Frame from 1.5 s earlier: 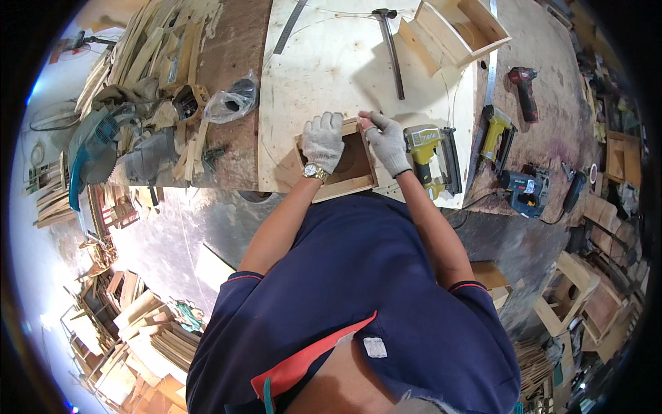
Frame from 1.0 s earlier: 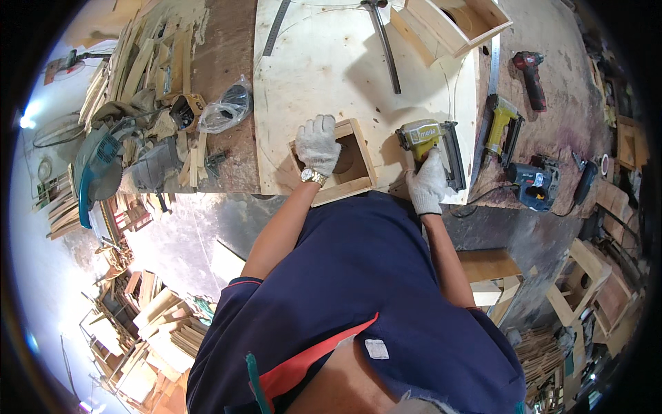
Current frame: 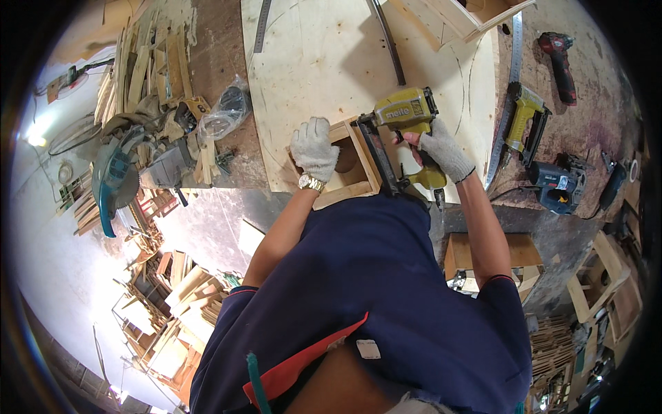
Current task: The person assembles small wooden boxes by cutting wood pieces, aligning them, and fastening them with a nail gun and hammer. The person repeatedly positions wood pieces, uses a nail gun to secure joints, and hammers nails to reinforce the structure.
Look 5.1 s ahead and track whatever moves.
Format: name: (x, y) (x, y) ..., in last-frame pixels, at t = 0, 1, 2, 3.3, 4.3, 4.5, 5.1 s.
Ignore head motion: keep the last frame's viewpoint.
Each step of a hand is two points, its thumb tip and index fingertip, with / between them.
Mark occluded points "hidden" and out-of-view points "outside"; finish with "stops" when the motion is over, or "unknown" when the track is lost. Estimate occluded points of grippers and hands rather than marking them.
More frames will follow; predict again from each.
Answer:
small wooden box with orange-brown sides: (336, 162) (335, 162) (324, 132) (316, 118) (326, 107) (330, 103) (312, 107)
yellow-green Meite nail gun: (403, 132) (405, 135) (434, 145) (437, 148) (353, 147) (348, 147) (383, 171)
left hand: (328, 144)/(325, 128) (328, 144)/(324, 126) (332, 95)/(324, 105) (369, 111)/(353, 109) (357, 96)/(354, 92) (342, 92)/(349, 85) (364, 103)/(349, 96)
right hand: (402, 134)/(400, 126) (401, 138)/(399, 128) (427, 148)/(441, 134) (429, 148)/(443, 132) (353, 148)/(364, 113) (350, 148)/(356, 109) (376, 167)/(393, 134)

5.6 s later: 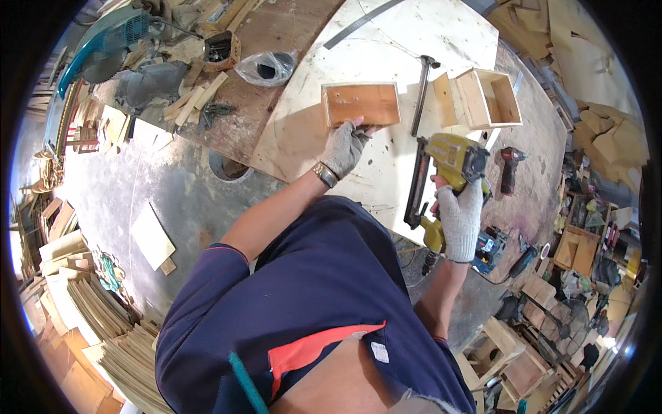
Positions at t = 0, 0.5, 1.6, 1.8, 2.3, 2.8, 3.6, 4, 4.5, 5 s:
small wooden box with orange-brown sides: (360, 106) (366, 107) (373, 108) (373, 109) (360, 111) (370, 118) (399, 24) stops
yellow-green Meite nail gun: (447, 179) (436, 151) (402, 127) (402, 126) (387, 131) (426, 180) (417, 188) stops
small pale plywood box: (488, 98) (488, 98) (488, 98) (488, 98) (488, 98) (488, 98) (494, 105) (382, 107) (356, 144) (354, 141)
short wooden strip: hidden hidden hidden hidden hidden hidden hidden (212, 93) (216, 90) (354, 141)
left hand: (357, 117)/(354, 114) (368, 136)/(365, 93) (361, 141)/(368, 80) (364, 144)/(369, 77) (362, 88)/(359, 70) (352, 136)/(379, 95) (350, 142)/(350, 128) (222, 128)/(216, 127) (223, 91)/(211, 83) (343, 143)/(346, 136)
right hand: (437, 178)/(449, 173) (430, 150)/(443, 138) (406, 129)/(416, 115) (404, 127)/(412, 120) (391, 135)/(401, 123) (407, 195)/(430, 166) (473, 121)/(486, 114) (393, 154)/(393, 145) (381, 177)/(383, 171) (393, 146)/(397, 130)

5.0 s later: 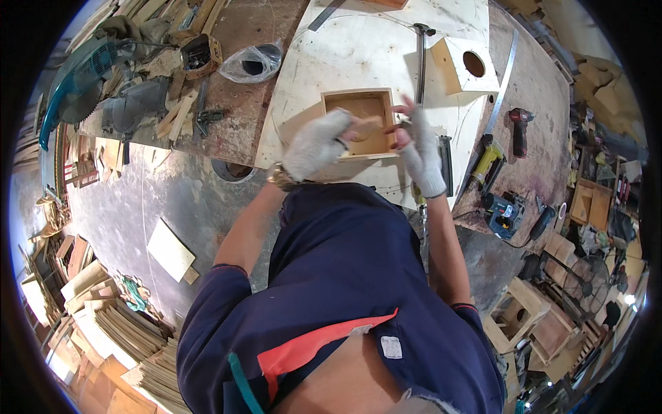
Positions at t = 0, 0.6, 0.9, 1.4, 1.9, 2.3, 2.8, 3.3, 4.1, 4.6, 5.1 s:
short wooden strip: (360, 126) (335, 106) (366, 138) (366, 149) (368, 152) (368, 154) (378, 154) (379, 151) (368, 149) stops
left hand: (348, 129)/(349, 120) (350, 120)/(328, 107) (367, 148)/(359, 132) (368, 157)/(370, 144) (379, 158)/(380, 145) (383, 158)/(379, 147) (386, 161)/(380, 146) (384, 145)/(376, 146) (380, 143)/(368, 142) (374, 158)/(373, 140) (390, 161)/(378, 141)
right hand: (402, 125)/(402, 107) (403, 135)/(399, 138) (406, 135)/(404, 127) (395, 148)/(392, 141) (399, 146)/(397, 145) (398, 145)/(399, 143) (398, 155)/(394, 137) (390, 158)/(391, 150) (392, 149)/(391, 139) (403, 136)/(398, 136) (409, 92)/(426, 79)

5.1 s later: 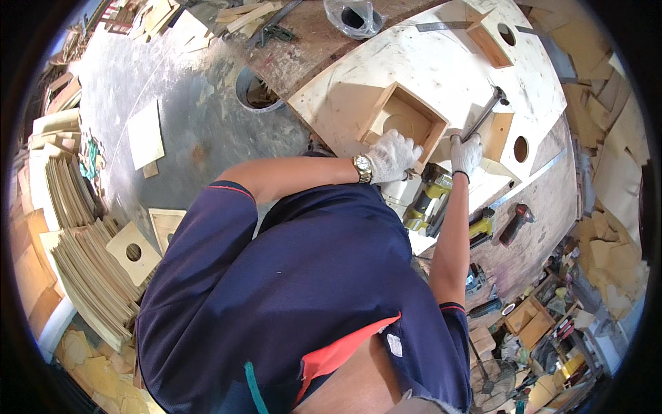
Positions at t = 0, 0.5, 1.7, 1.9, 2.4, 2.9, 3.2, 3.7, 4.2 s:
metal claw hammer: (482, 116) (497, 132) (437, 204) (435, 198) (428, 191) (389, 151) (386, 148) (401, 148) (418, 199)
short wooden strip: (393, 153) (392, 153) (381, 143) (383, 145) (380, 148) hidden hidden hidden (386, 149)
left hand: (405, 177)/(407, 154) (400, 174)/(401, 152) (385, 163)/(390, 141) (383, 163)/(393, 143) (384, 154)/(391, 141) (408, 164)/(403, 162) (403, 153)/(400, 153) (399, 163)/(402, 156) (387, 153)/(392, 145)
right hand: (455, 135)/(475, 136) (475, 157)/(476, 151) (417, 203)/(425, 192) (413, 198)/(422, 185) (412, 197)/(419, 183) (391, 167)/(392, 145) (388, 166)/(391, 145) (406, 167)/(407, 152) (411, 211)/(415, 199)

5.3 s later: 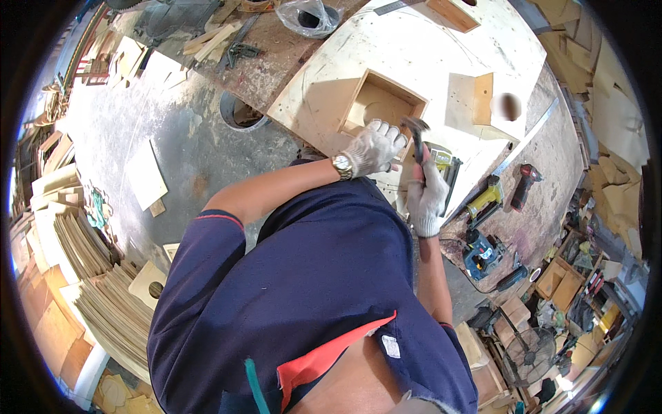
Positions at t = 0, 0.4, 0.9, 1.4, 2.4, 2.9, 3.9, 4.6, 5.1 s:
yellow-green Meite nail gun: (442, 174) (442, 174) (442, 174) (442, 174) (442, 174) (442, 174) (426, 181) (417, 171) (419, 173)
small pale plywood box: (383, 112) (385, 111) (387, 111) (381, 113) (371, 113) (371, 113) (362, 107) (361, 102) (360, 102)
metal claw hammer: (418, 147) (366, 134) (365, 140) (428, 107) (399, 179) (422, 133) (428, 80) stops
short wooden strip: hidden hidden hidden hidden (363, 140) (364, 139) (357, 133) stops
left hand: (391, 160)/(394, 138) (373, 135)/(372, 136) (401, 154)/(395, 153) (391, 154)/(391, 141) (364, 146)/(370, 134) (363, 144)/(369, 133) (363, 153)/(358, 130) (359, 151)/(353, 125) (358, 148)/(352, 124)
right hand: (415, 165)/(420, 144) (378, 149)/(372, 131) (375, 157)/(374, 146) (432, 122)/(432, 101) (403, 196)/(407, 180) (423, 153)/(431, 137) (422, 183)/(420, 179) (418, 171)/(413, 163) (419, 174)/(415, 164)

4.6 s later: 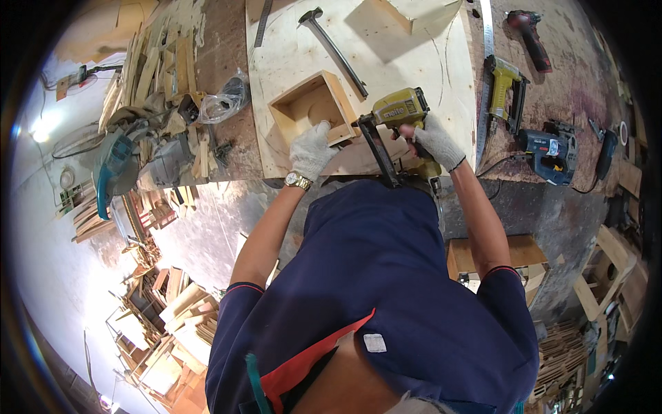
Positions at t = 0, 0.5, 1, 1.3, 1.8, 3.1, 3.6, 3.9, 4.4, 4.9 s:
yellow-green Meite nail gun: (399, 126) (400, 127) (422, 124) (439, 124) (444, 132) (420, 149) (437, 147) (454, 145) (427, 155) (365, 136)
small pale plywood box: (313, 114) (313, 114) (304, 121) (338, 132) (342, 130) (343, 131) (340, 129) (320, 108) (315, 120) (303, 124)
short wooden strip: (330, 136) (329, 135) (326, 114) (346, 105) (356, 106) (355, 105) (350, 102) hidden hidden hidden
left hand: (348, 148)/(326, 134) (346, 147)/(324, 134) (343, 122)/(319, 123) (340, 112)/(339, 111) (349, 115)/(363, 95) (354, 109)/(359, 96) (351, 110)/(351, 94) (333, 114)/(327, 78) (333, 138)/(309, 90) (301, 123)/(286, 99)
right hand: (399, 126)/(395, 121) (400, 128)/(396, 121) (422, 124)/(419, 124) (436, 123)/(442, 114) (447, 126)/(442, 121) (432, 142)/(423, 137) (448, 139)/(439, 133) (459, 134)/(455, 127) (413, 148)/(417, 134) (347, 146)/(361, 129)

